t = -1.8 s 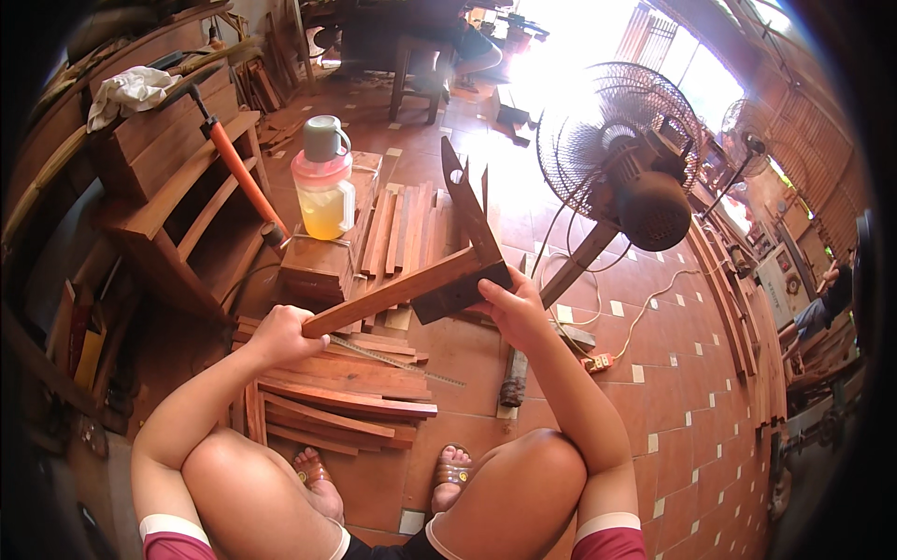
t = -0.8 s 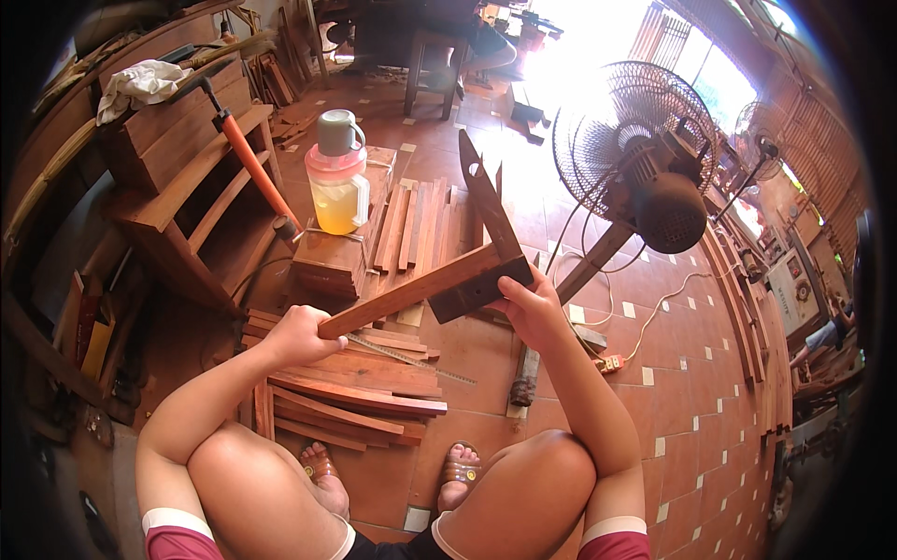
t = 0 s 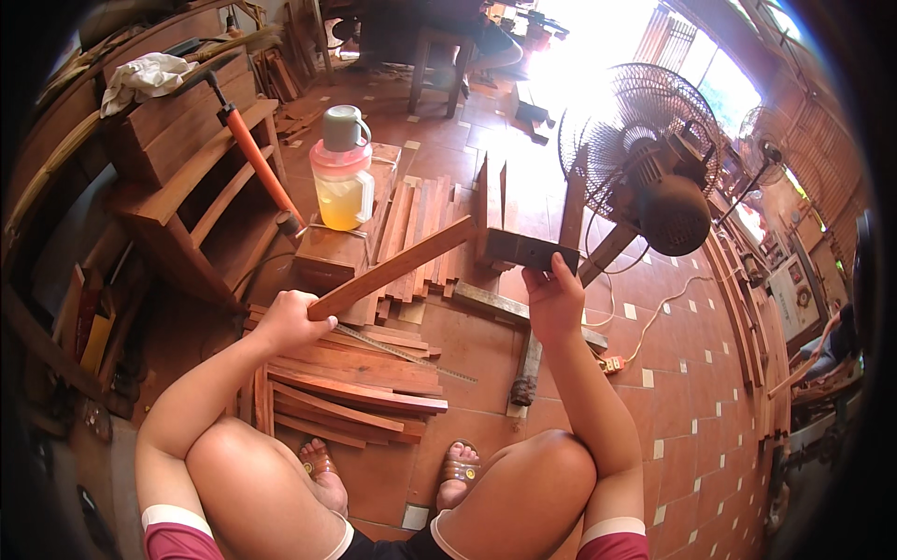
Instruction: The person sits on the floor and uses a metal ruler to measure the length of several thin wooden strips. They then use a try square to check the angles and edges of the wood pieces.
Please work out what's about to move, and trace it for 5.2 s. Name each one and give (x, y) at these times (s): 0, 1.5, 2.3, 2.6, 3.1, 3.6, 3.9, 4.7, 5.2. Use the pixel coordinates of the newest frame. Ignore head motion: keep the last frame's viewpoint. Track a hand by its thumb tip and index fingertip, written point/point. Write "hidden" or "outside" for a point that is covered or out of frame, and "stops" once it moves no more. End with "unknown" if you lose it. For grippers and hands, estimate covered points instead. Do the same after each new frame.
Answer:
thin wooden strip: (387, 273) (385, 280) (342, 310) (344, 311) (344, 315) (347, 316) (349, 315) (345, 317) (354, 298)
try square with dark handle: (563, 248) (539, 264) (469, 293) (469, 296) (470, 297) (475, 295) (482, 291) (492, 288) (510, 258)
left hand: (335, 324)/(322, 321) (325, 323)/(316, 316) (302, 318)/(289, 309) (303, 321)/(291, 313) (302, 326)/(289, 316) (309, 332)/(294, 320) (312, 332)/(299, 320) (306, 334)/(296, 321) (316, 315)/(306, 304)
right hand: (556, 256)/(550, 248) (515, 277)/(522, 261) (489, 312)/(488, 288) (488, 313)/(485, 290) (490, 310)/(484, 290) (474, 314)/(480, 296) (482, 311)/(489, 289) (492, 308)/(496, 291) (516, 272)/(513, 265)

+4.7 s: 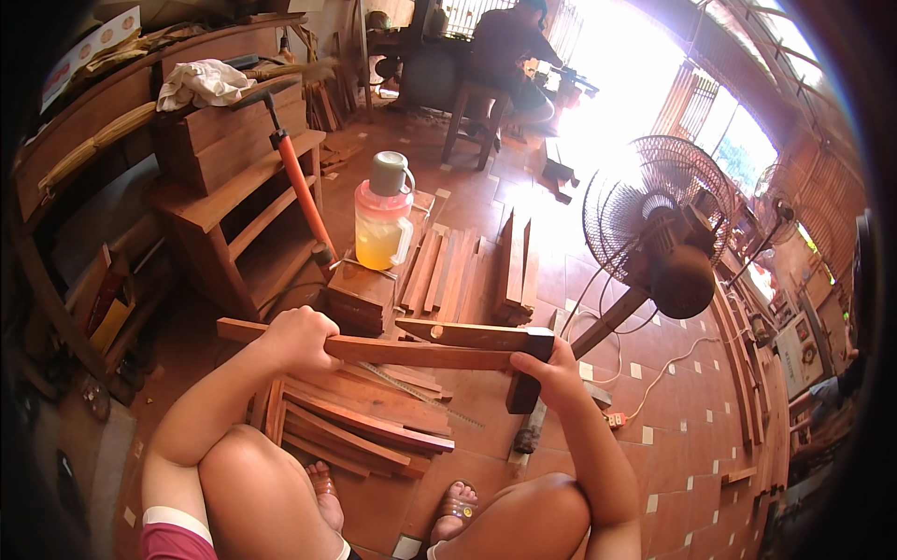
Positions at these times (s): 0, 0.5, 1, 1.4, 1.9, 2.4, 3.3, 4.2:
thin wooden strip: (376, 351) (386, 335) (436, 323) (435, 329) (431, 325) (434, 323) (428, 353) (424, 353)
try square with dark handle: (513, 340) (533, 314) (546, 274) (542, 281) (548, 288) (551, 283) (547, 285) (545, 293)
left hand: (337, 361)/(328, 348) (349, 345)/(339, 335) (379, 361)/(368, 357) (374, 364)/(367, 358) (360, 355)/(353, 341) (364, 357)/(357, 344) (381, 405)/(365, 401) (372, 405)/(363, 400)
right hand: (512, 357)/(516, 343) (537, 327)/(534, 321) (553, 290)/(544, 281) (537, 310)/(526, 298) (542, 314)/(532, 301) (543, 313)/(533, 299) (549, 315)/(538, 300) (545, 322)/(531, 303)

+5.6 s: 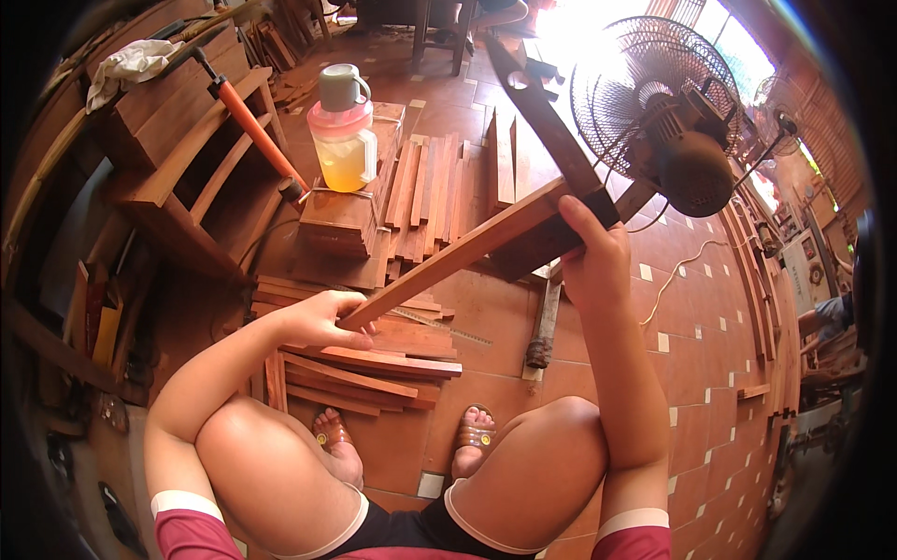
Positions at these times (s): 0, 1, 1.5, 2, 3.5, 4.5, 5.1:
thin wooden strip: (448, 260) (480, 218) (415, 207) (326, 245) (399, 349) (401, 363) (412, 358)
try square with dark handle: (577, 174) (671, 195) (615, 196) (564, 208) (407, 294) (423, 271) (442, 252)
left hand: (370, 345)/(371, 326) (332, 285)/(335, 271) (293, 215)/(342, 232) (334, 248)/(334, 255) (393, 370)/(407, 357) (398, 376)/(410, 369) (408, 369)/(424, 363)
right hand: (569, 202)/(564, 187) (666, 200)/(658, 186) (608, 198)/(597, 186) (562, 223)/(555, 216) (419, 315)/(417, 280) (431, 299)/(427, 276) (442, 297)/(446, 277)

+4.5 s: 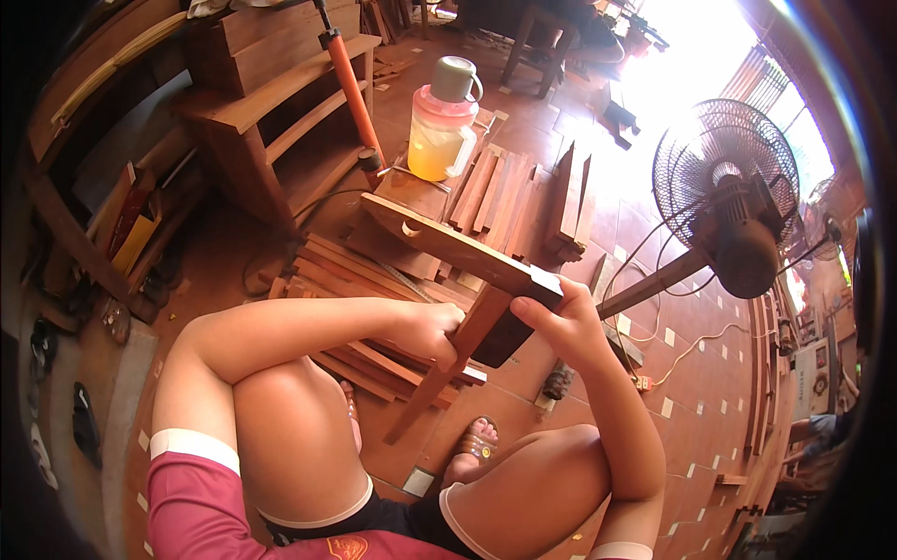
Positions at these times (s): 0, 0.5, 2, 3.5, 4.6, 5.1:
thin wooden strip: (451, 357) (465, 355) (500, 274) (423, 292) stops
try square with dark handle: (510, 276) (536, 264) (631, 245) (557, 308) stops
left hand: (446, 368)/(456, 365) (460, 363)/(473, 362) (423, 311)/(409, 307) (372, 297)/(368, 280) (383, 307)/(379, 291) (382, 306)/(379, 291)
right hand: (513, 304)/(510, 281) (526, 304)/(531, 288) (610, 275)/(610, 249) (563, 345)/(564, 320) (561, 337)/(568, 313) (562, 336)/(568, 311)

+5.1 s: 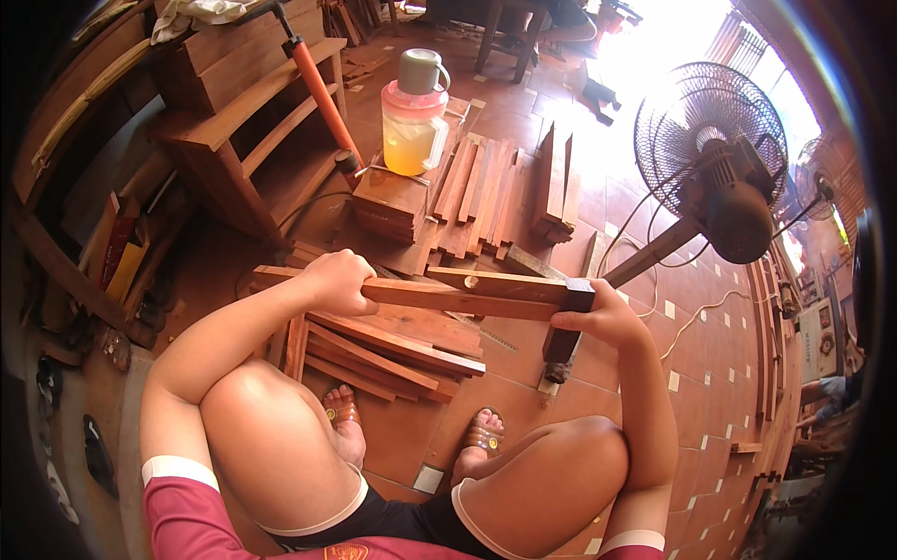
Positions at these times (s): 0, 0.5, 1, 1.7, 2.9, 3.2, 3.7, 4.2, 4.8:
thin wooden strip: (409, 294) (410, 295) (414, 294) (452, 245) (445, 259) (445, 259) (441, 261) (451, 268) (458, 272)
try square with dark handle: (549, 291) (547, 292) (548, 292) (604, 250) (585, 238) (580, 237) (578, 236) (581, 244) (584, 246)
right hand: (553, 319)/(558, 294) (553, 323)/(557, 293) (550, 324)/(560, 293) (590, 268)/(584, 250) (575, 265)/(567, 251) (570, 268)/(563, 254) (567, 270)/(562, 252) (568, 271)/(563, 262) (570, 273)/(568, 260)

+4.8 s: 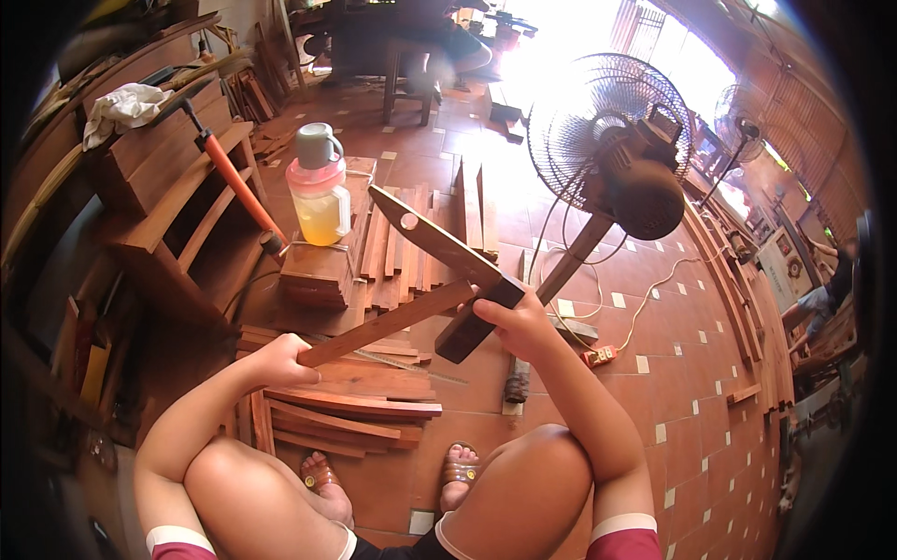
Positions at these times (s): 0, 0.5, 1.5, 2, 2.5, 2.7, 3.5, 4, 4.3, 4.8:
thin wooden strip: (381, 326) (396, 309) (401, 306) (397, 307) (394, 308) (393, 309) (377, 301) (372, 300) (373, 301) (380, 306)
try square with dark handle: (485, 274) (499, 248) (506, 251) (502, 255) (500, 257) (498, 257) (486, 258) (485, 259) (480, 258) (489, 262)
left hand: (316, 378)/(304, 376) (331, 373)/(317, 371) (335, 357)/(325, 354) unknown
right hand: (476, 303)/(475, 291) (485, 279)/(485, 264) (489, 276)/(494, 270) (485, 279)/(492, 275) (483, 280)/(488, 268) (482, 280)/(486, 263) (472, 285)/(475, 275) stops

